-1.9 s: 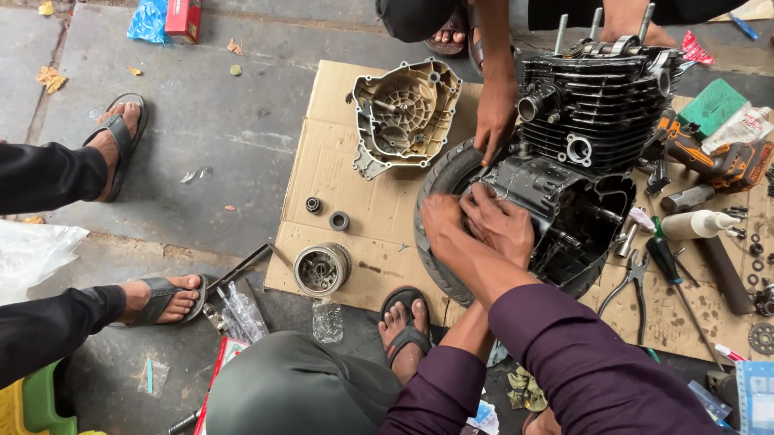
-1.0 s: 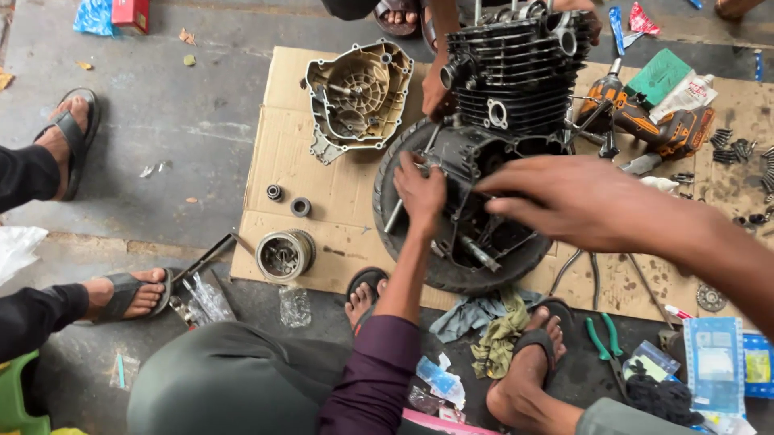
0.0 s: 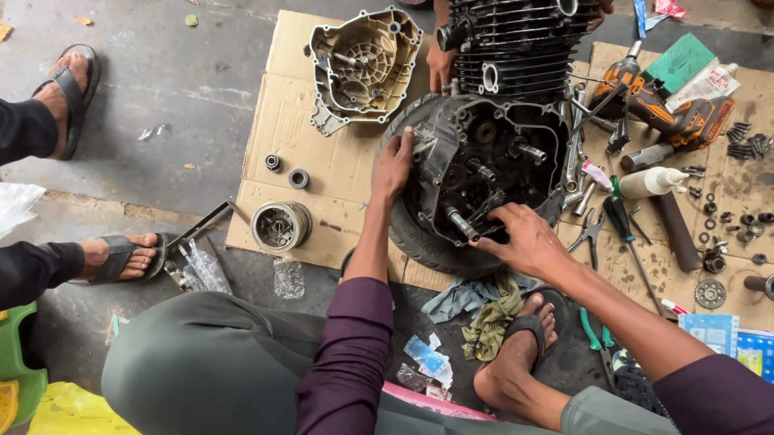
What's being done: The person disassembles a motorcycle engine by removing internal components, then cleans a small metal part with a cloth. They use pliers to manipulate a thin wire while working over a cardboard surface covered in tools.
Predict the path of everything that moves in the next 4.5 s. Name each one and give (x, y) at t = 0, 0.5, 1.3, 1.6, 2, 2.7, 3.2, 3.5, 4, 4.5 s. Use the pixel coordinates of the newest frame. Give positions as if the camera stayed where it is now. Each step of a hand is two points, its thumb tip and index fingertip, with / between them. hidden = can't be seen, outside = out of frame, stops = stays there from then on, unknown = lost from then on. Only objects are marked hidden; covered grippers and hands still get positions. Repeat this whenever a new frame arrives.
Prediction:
long steel socket rod: hidden hidden (368, 203) (370, 200) (368, 200) (411, 140) (352, 211) (359, 192) stops
left hand: (409, 129)/(408, 146) (404, 132)/(409, 147) (397, 144)/(403, 148) (395, 144)/(399, 153) (397, 144)/(394, 156) (398, 181)/(397, 161) (395, 185)/(392, 173) (397, 141)/(394, 132) (425, 140)/(408, 133) (418, 140)/(402, 130)
right hand: (478, 244)/(496, 215) (555, 62)/(569, 61) (471, 50)/(472, 18) (485, 54)/(469, 3) (483, 60)/outside (526, 98)/(559, 46) (490, 63)/(517, 8) (487, 59)/outside (455, 238)/(469, 226) (439, 235)/(470, 209)

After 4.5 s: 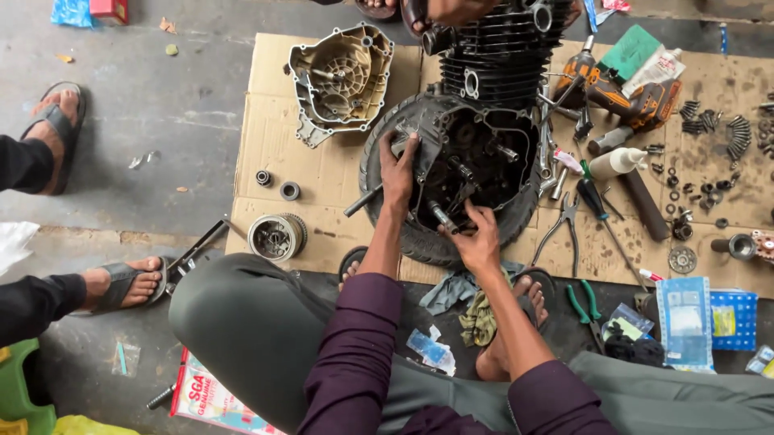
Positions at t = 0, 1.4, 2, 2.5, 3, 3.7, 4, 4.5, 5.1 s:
black motorcycle engine: (481, 115) (486, 98) (486, 94) (480, 94) (479, 87) (469, 103) (467, 96) (458, 94) (455, 95)
long steel socket rod: (363, 202) (363, 202) (363, 202) (363, 202) (363, 202) (363, 202) (363, 202) (373, 169) (368, 162)
left hand: (414, 137)/(396, 130) (415, 129)/(395, 127) (423, 123)/(398, 125) (423, 119)/(398, 120) (394, 126)/(386, 126) (381, 116)/(389, 131) (367, 121)/(381, 122) (357, 167)/(336, 154) (349, 160)/(340, 161)
right hand: (443, 227)/(469, 199) (463, 217)/(474, 196) (460, 211)/(479, 194) (515, 116)/(524, 100) (401, 122)/(377, 103) (407, 144)/(381, 107) (404, 147)/(388, 116) (386, 157)/(377, 122) (384, 157)/(374, 120)

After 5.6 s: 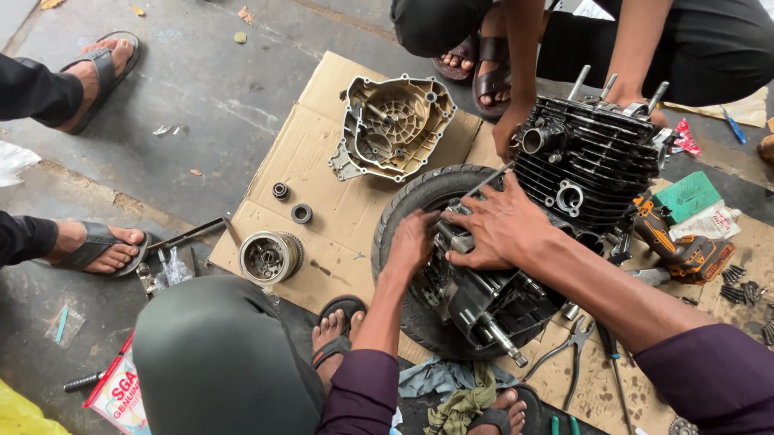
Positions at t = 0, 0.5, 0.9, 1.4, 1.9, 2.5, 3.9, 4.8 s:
black motorcycle engine: (550, 224) (548, 228) (544, 226) (542, 220) (538, 204) (530, 216) (561, 219) (559, 220)
long steel socket rod: (472, 193) hidden hidden hidden hidden (420, 267) hidden hidden
left hand: (422, 228)/(429, 210) (433, 252)/(434, 234) (430, 197)/(439, 194) (430, 202)/(448, 212) (439, 207)/(451, 203) (436, 209)/(440, 196) (509, 229)/(477, 189) (511, 247)/(508, 226)
right hand: (450, 258)/(449, 211) (447, 256)/(447, 210) (445, 257)/(449, 214) (441, 255)/(445, 213) (489, 258)/(487, 221) (559, 296)/(609, 253) (515, 280)/(529, 280) (521, 284)/(521, 271)

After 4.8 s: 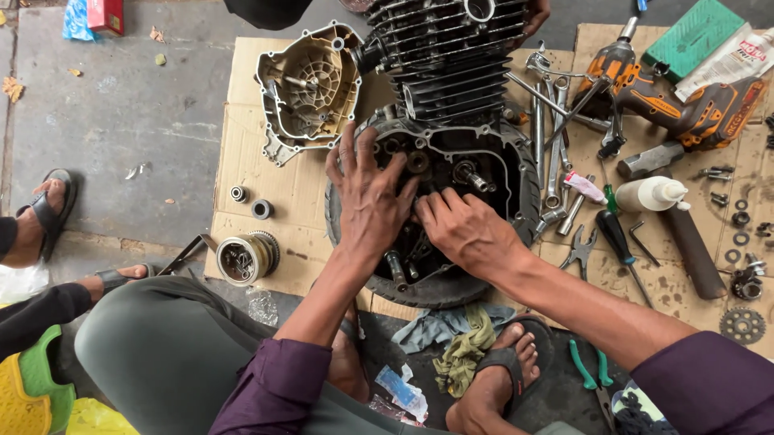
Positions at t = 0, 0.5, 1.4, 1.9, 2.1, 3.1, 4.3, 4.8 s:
black motorcycle engine: (450, 135) (443, 126) (447, 94) (448, 124) (430, 121) (434, 155) stops
olive-yellow cloth: (464, 353) (464, 353) (464, 353) (464, 353) (464, 353) (464, 353) (415, 385) (443, 394)
left hand: (419, 183)/(404, 162) (415, 176)/(401, 151) (425, 144)/(409, 109) (423, 158)/(406, 130) (412, 165)/(397, 137) (424, 207)/(406, 171) (413, 349)/(429, 327) (419, 359)/(439, 339)
right hand: (438, 219)/(437, 204) (432, 212)/(435, 199) (435, 166)/(445, 162) (456, 208)/(445, 189) (506, 237)/(479, 213) (550, 322)/(531, 297) (404, 383)/(404, 341) (433, 420)/(435, 372)

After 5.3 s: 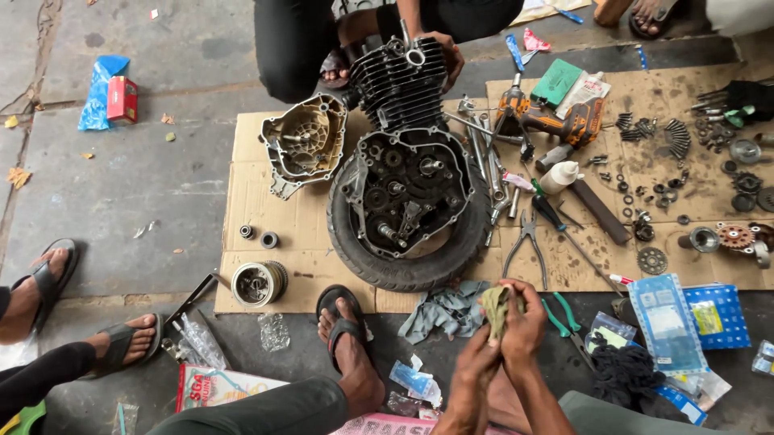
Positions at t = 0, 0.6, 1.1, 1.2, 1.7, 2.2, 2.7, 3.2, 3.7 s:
olive-yellow cloth: (497, 311) (482, 317) (448, 340) (425, 350) (508, 321) (421, 326) (456, 341) (492, 381) (474, 362)
left hand: (477, 338)/(488, 320) (483, 334)/(492, 310) (422, 289)/(430, 288) (404, 293)/(423, 281) (456, 315)/(491, 304) (403, 296)/(404, 273) (460, 316)/(467, 294) (480, 338)/(497, 316) (450, 326)/(467, 296)
right hand: (506, 288)/(495, 286) (499, 290)/(471, 285) (461, 321)/(464, 295) (425, 341)/(433, 301) (526, 287)/(513, 285) (460, 337)/(481, 318) (454, 357)/(452, 336) (491, 339)/(497, 284) (473, 340)/(480, 291)

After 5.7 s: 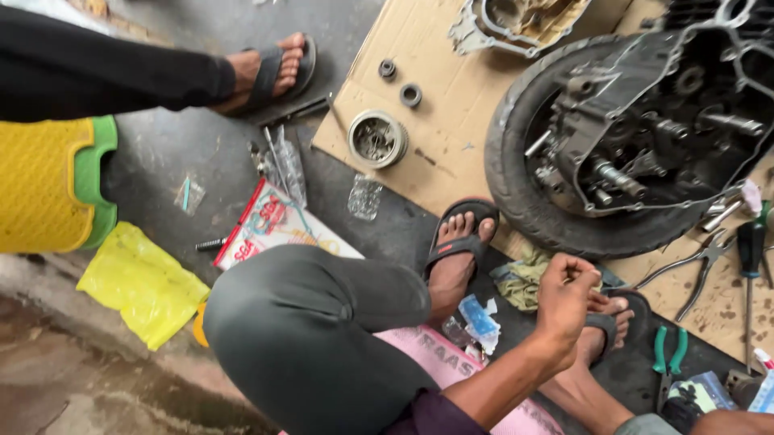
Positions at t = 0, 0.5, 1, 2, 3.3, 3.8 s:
olive-yellow cloth: (526, 280) (526, 280) (526, 280) (526, 280) (529, 266) (597, 286)
left hand: (589, 277)/(586, 275) (589, 272)/(586, 271) (589, 289)/(586, 285) (556, 313)/(555, 311) (514, 287)/(515, 246) (572, 292)/(580, 275)

